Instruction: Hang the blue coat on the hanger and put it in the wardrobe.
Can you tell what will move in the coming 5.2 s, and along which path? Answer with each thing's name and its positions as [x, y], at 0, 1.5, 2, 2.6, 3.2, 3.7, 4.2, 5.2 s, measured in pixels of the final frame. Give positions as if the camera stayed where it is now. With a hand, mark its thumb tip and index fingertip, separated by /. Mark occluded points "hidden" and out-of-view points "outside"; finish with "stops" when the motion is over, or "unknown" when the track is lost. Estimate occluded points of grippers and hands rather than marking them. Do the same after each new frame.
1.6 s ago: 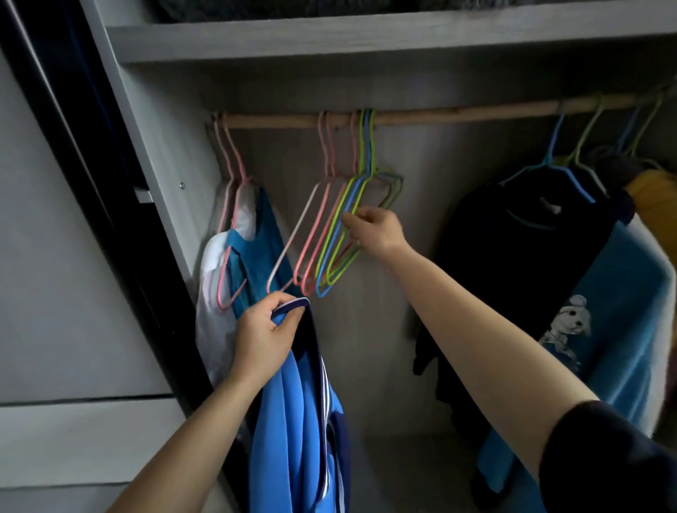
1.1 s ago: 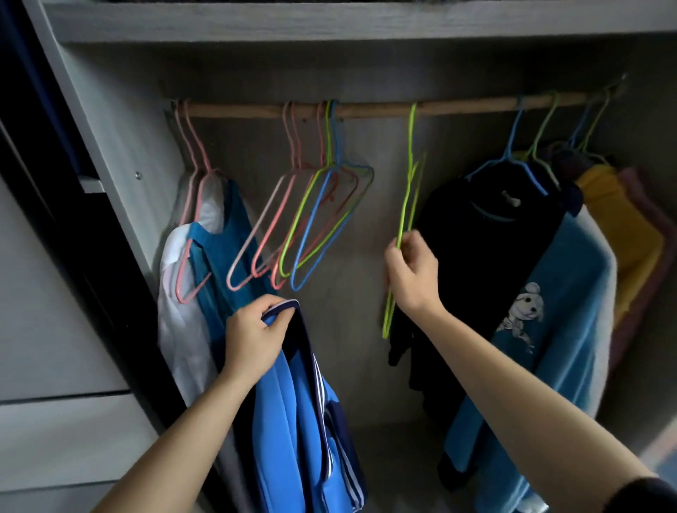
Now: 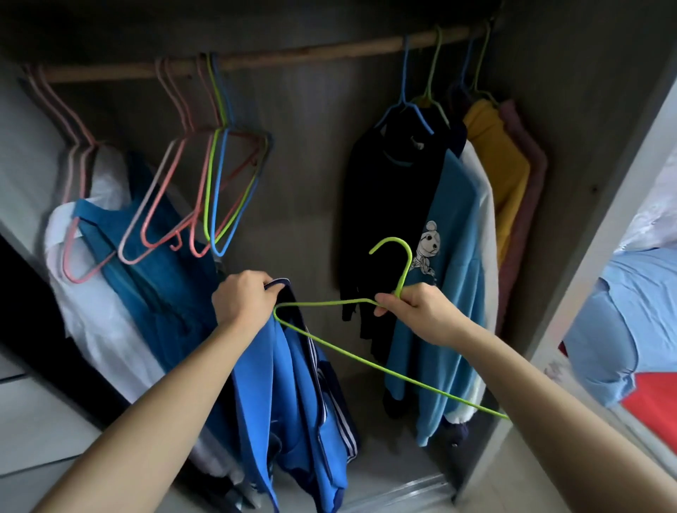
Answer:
blue jacket with striped collar: [291, 397] [319, 369] [299, 349] [289, 354] [329, 375] [329, 365] [318, 346] [354, 333]
lime green hanger: [386, 328] [365, 243] [358, 219] [311, 235] [325, 291] [315, 255] [297, 228] [361, 185]
left hand: [284, 279]/[270, 288] [301, 232]/[299, 226] [286, 209]/[284, 198] [251, 228]/[242, 224] [283, 284]/[272, 280] [280, 266]/[280, 268] [247, 241]/[250, 233] [309, 181]/[310, 173]
right hand: [378, 292]/[376, 313] [395, 307]/[407, 300] [337, 376]/[363, 373] [390, 324]/[392, 334] [406, 211]/[410, 235] [377, 249]/[391, 270] [367, 235]/[377, 216] [436, 195]/[450, 190]

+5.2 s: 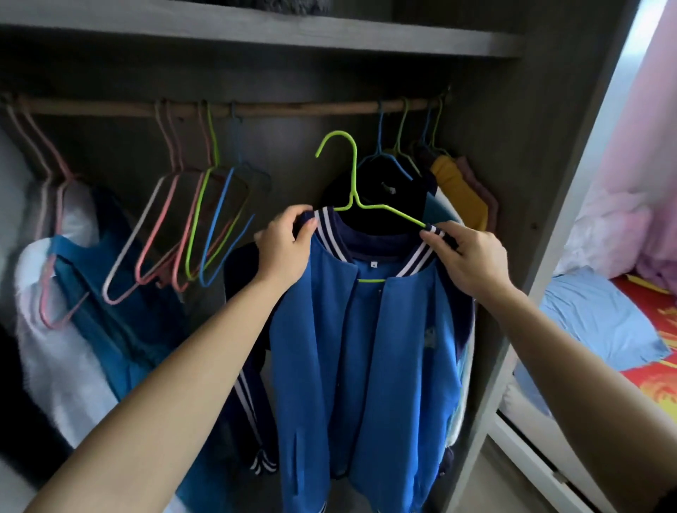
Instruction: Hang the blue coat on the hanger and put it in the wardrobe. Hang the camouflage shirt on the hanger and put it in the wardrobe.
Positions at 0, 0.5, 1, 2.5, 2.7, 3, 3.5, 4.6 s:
blue jacket with striped collar: [360, 360] [356, 313] [367, 277] hidden hidden hidden hidden hidden
lime green hanger: [360, 222] [334, 172] [362, 153] hidden hidden hidden hidden hidden
left hand: [313, 218]/[311, 211] [296, 174]/[295, 170] [339, 154]/[339, 152] outside outside outside outside outside
right hand: [426, 231]/[433, 227] [392, 180]/[402, 176] [392, 165]/[397, 167] outside unknown

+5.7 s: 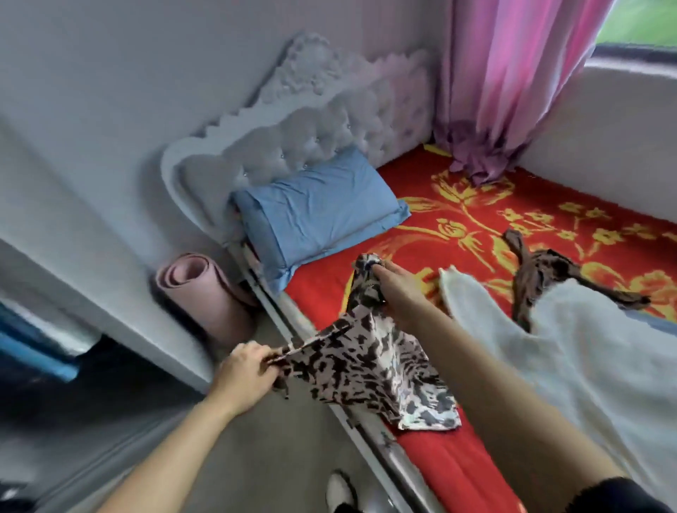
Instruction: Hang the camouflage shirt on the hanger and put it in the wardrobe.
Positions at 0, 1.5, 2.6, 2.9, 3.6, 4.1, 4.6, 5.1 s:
camouflage shirt: [370, 360] outside outside outside outside outside outside outside
left hand: [275, 364]/[275, 359] outside outside outside outside outside outside outside
right hand: [372, 271]/[360, 271] outside outside outside outside outside outside outside

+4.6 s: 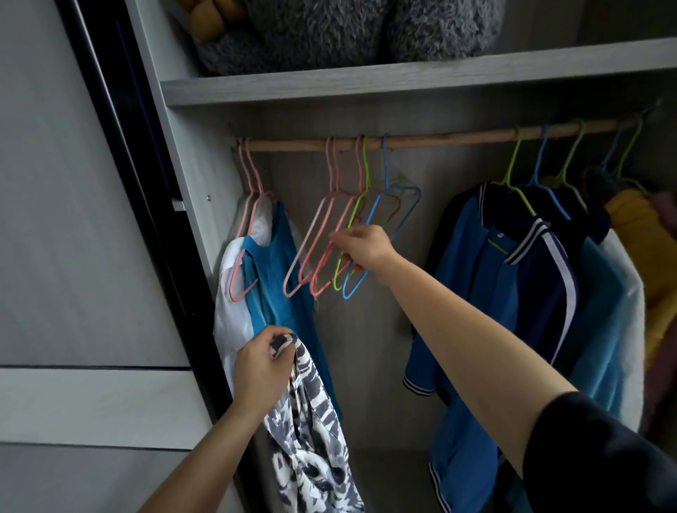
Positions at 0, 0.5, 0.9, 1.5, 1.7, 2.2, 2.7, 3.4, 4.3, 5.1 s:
camouflage shirt: [312, 434] [306, 435] [288, 437] [326, 441] [346, 452] [368, 476] [353, 474] [368, 418] [361, 452] [361, 439]
blue hanger: [379, 222] [371, 225] [383, 217] [434, 230] [450, 308] [481, 411] [442, 408] [413, 390] [424, 351] [411, 371]
left hand: [291, 342]/[296, 337] [292, 352]/[294, 347] [281, 353]/[284, 347] [318, 345]/[319, 337] [336, 344]/[337, 337] [350, 352]/[329, 358] [356, 368]/[358, 367] [363, 367]/[371, 344] [381, 320]/[384, 319] [379, 371]/[343, 354]
right hand: [334, 233]/[334, 246] [332, 232]/[339, 243] [361, 231]/[364, 227] [422, 267]/[420, 270] [438, 296]/[444, 299] [475, 374]/[467, 385] [435, 381]/[429, 396] [413, 342]/[400, 356] [445, 373]/[470, 349] [446, 344]/[459, 384]

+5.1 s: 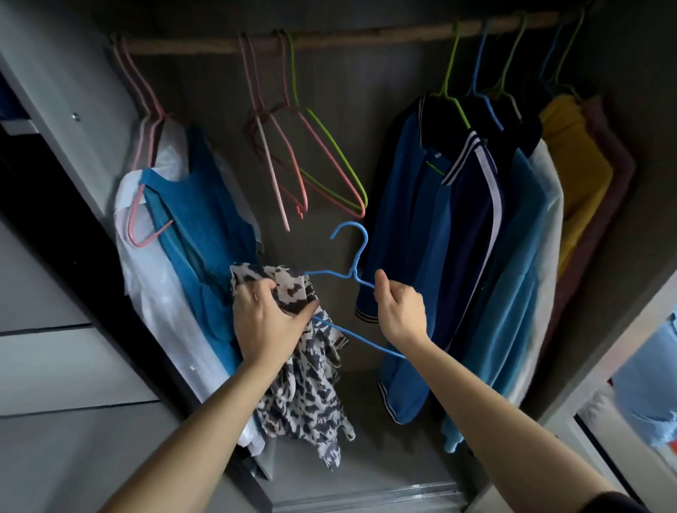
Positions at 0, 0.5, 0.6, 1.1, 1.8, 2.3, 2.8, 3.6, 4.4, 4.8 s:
camouflage shirt: [299, 370] [296, 344] [296, 351] [283, 382] [297, 348] [315, 368] [312, 383] [327, 366] [305, 381] [299, 377]
blue hanger: [349, 301] [349, 334] [346, 334] [342, 316] [350, 307] [364, 249] [374, 270] [309, 265] [304, 278] [305, 292]
left hand: [315, 305]/[277, 292] [288, 261]/[285, 262] [277, 265]/[275, 270] [271, 255]/[268, 252] [315, 265]/[308, 240] [310, 243]/[314, 241] [316, 249]/[321, 236] [259, 265]/[260, 260] [290, 260]/[281, 261] [293, 281]/[292, 268]
right hand: [380, 271]/[392, 309] [342, 302]/[358, 319] [343, 292]/[367, 320] [353, 282]/[345, 295] [357, 252]/[344, 277] [374, 324]/[380, 321] [357, 355]/[360, 359] [433, 298]/[422, 295] [437, 299]/[432, 292] [439, 293]/[422, 292]

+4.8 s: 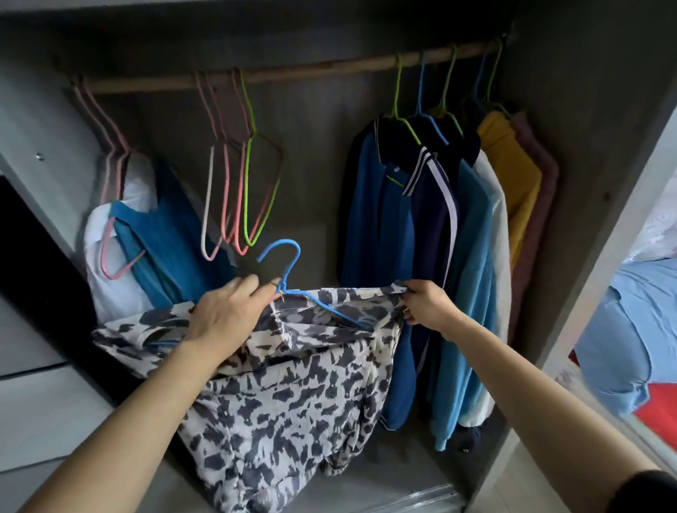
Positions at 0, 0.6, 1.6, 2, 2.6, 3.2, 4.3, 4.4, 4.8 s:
camouflage shirt: [286, 391] [311, 376] [345, 349] [345, 346] [369, 357] [340, 348] [326, 368] [325, 362] [330, 346]
blue hanger: [284, 307] [289, 296] [322, 240] [348, 235] [362, 262] [347, 233] [326, 270] [315, 268] [294, 249]
left hand: [271, 297]/[269, 285] [275, 270]/[281, 269] [237, 217]/[238, 219] [239, 273]/[238, 290] [219, 278]/[234, 272] [249, 242]/[255, 234] [344, 256]/[318, 272] [330, 250]/[302, 270] [295, 221]/[295, 236]
right hand: [410, 295]/[395, 296] [372, 255]/[372, 241] [367, 213]/[368, 222] [379, 209]/[374, 215] [380, 224]/[417, 249] [367, 199]/[380, 230] [371, 251]/[389, 269] [376, 237]/[385, 244] [388, 230]/[386, 230]

